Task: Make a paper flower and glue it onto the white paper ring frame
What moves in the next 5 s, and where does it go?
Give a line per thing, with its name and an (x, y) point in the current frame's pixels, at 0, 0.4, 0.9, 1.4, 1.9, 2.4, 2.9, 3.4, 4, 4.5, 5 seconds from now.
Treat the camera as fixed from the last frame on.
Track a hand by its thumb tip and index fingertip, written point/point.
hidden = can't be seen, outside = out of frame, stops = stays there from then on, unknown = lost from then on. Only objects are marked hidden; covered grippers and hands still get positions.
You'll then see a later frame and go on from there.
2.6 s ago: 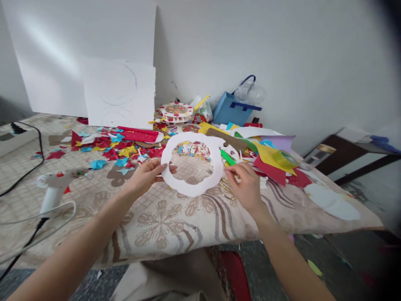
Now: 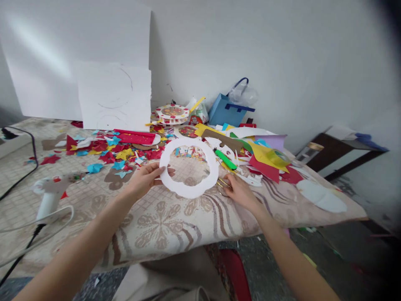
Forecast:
white paper ring frame: (189, 167) (180, 187) (180, 193) (180, 190) (184, 192) (180, 195) stops
gold scissors: (224, 182) (233, 179) (239, 165) stops
white hot glue gun: (53, 190) (53, 190) (53, 190) (53, 190) (53, 190) (53, 190) (53, 190) (53, 190) (48, 197) (36, 196) (25, 184)
left hand: (167, 168)/(170, 168) (156, 189)/(159, 185) (156, 199)/(160, 195) (157, 200)/(160, 197) (150, 198)/(151, 190) (150, 197)/(149, 190) (147, 194)/(145, 187) (140, 192)/(141, 187) (63, 202)/(37, 198) (46, 202)/(40, 203) (37, 190)/(33, 188)
right hand: (227, 188)/(224, 182) (237, 183)/(236, 177) (242, 165)/(243, 164) (210, 181)/(213, 180) (205, 174)/(207, 173) (203, 177)/(203, 176) (204, 176)/(204, 177) (206, 176)/(205, 176) (211, 173)/(212, 174) stops

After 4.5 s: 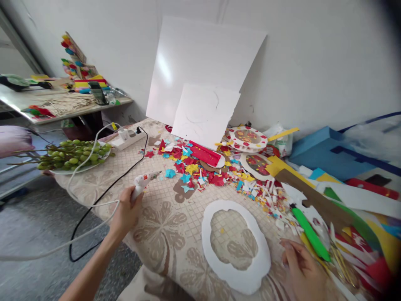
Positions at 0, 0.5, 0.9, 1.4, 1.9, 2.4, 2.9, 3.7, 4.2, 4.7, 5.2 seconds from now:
white hot glue gun: (140, 184) (138, 170) stops
blue paper flower: (170, 173) (170, 173) (170, 173) (170, 173) (173, 173) (177, 174) (175, 171) (196, 172) (188, 173) (186, 176) (181, 176)
left hand: (144, 194)/(140, 190) (141, 178)/(139, 174) (145, 195)/(137, 180) (187, 194)/(190, 181) (175, 178)/(178, 169) (177, 179)/(180, 171) (173, 175)/(176, 173) (193, 171)/(190, 169) (185, 172)/(183, 173) (185, 176)/(185, 176) (181, 173)/(181, 170)
right hand: (285, 245)/(284, 245) (285, 244)/(284, 244) (286, 245)/(285, 244) (287, 245)/(285, 244) (284, 243)/(282, 242) (285, 243)/(283, 243) (286, 243)/(284, 243) (288, 244)/(286, 243) (245, 199)/(243, 201) (216, 169)/(213, 171) (222, 178)/(217, 176)

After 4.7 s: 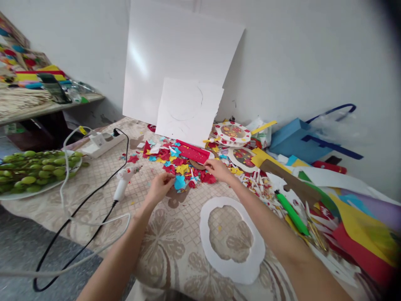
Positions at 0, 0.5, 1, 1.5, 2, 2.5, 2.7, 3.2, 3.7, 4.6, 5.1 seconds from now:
red paper flower: hidden hidden hidden hidden hidden hidden (179, 164) (179, 173) (179, 177) stops
left hand: (177, 180)/(176, 179) (172, 177)/(172, 173) (166, 177)/(165, 167) (174, 179)/(177, 176) (180, 183)/(183, 182) (180, 182)/(182, 183) (178, 180)/(180, 180) (177, 175)/(176, 174) (178, 175)/(177, 179) stops
right hand: (207, 168)/(204, 170) (214, 176)/(208, 175) (212, 174)/(210, 175) (202, 171)/(202, 172) (179, 162)/(182, 159) (182, 167)/(182, 164) (185, 163)/(185, 163) (183, 174)/(184, 174) (184, 177)/(187, 178) (199, 161)/(199, 161) (204, 153)/(206, 151)

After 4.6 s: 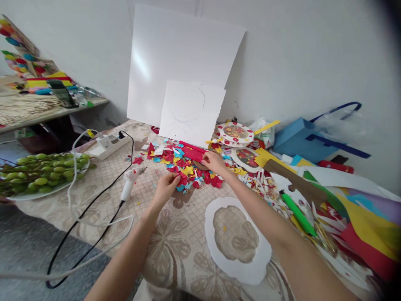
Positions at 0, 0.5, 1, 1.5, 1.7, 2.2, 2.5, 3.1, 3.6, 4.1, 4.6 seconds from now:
folded red paper strip: (194, 152) (197, 153) (200, 138) (208, 144) (207, 147) (205, 150) stops
right hand: (203, 161)/(203, 161) (208, 153)/(210, 152) (218, 139)/(218, 137) (226, 144)/(225, 142) (220, 140)/(219, 138) (170, 149)/(170, 144) (167, 152)/(166, 147) (173, 157)/(170, 157) (163, 147)/(158, 145) (162, 149)/(162, 145) (169, 143)/(166, 139)

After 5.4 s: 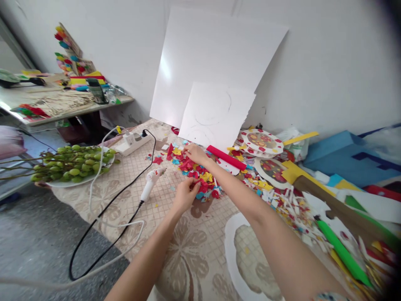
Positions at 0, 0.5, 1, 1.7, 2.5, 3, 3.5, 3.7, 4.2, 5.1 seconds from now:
red paper flower: (203, 186) (203, 186) (203, 187) (203, 187) (207, 190) (209, 194) (213, 199) (215, 204) (215, 207) (210, 203)
red paper flower: hidden hidden hidden (187, 149) (295, 210) (293, 217) (290, 216) (301, 223) (293, 217) (290, 226)
left hand: (200, 183)/(200, 188) (200, 183)/(199, 188) (201, 184)/(200, 189) (201, 184)/(200, 189) (207, 189)/(202, 191) (208, 194)/(207, 195) (211, 200)/(212, 202) (214, 202)/(213, 207) (215, 204)/(212, 211) (208, 190)/(208, 188)
right hand: (183, 155)/(183, 151) (180, 154)/(179, 155) (183, 153)/(182, 154) (194, 149)/(193, 150) (305, 219)/(306, 219) (305, 223)/(300, 218) (317, 227)/(306, 220) (321, 227)/(310, 220) (324, 229)/(311, 221) (304, 229)/(302, 223)

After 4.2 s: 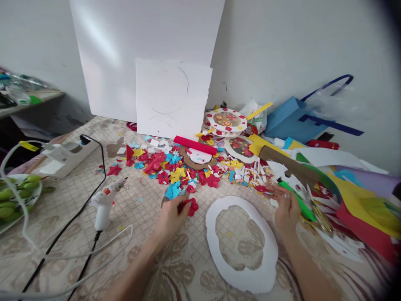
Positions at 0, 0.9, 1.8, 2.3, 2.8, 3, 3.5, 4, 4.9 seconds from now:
red paper flower: (191, 207) (184, 206) (185, 203) (182, 192) (223, 195) (217, 194) (215, 203) (216, 204) (213, 201)
red paper flower: (262, 190) (260, 201) (253, 205) (247, 204) (229, 198) (219, 196) (217, 205) (217, 206) (214, 202)
left hand: (190, 204)/(188, 212) (178, 192)/(179, 189) (186, 205)/(184, 200) (178, 193)/(176, 189) (229, 196)/(222, 187) (221, 194)/(215, 190) (216, 201)/(214, 201) (217, 201)/(217, 202) (213, 197)/(211, 199)
right hand: (285, 194)/(275, 189) (271, 200)/(268, 194) (263, 202)/(260, 197) (257, 203)/(254, 197) (237, 200)/(231, 193) (244, 185)/(238, 180) (227, 176)/(220, 174) (226, 164)/(221, 163) (224, 150)/(226, 153)

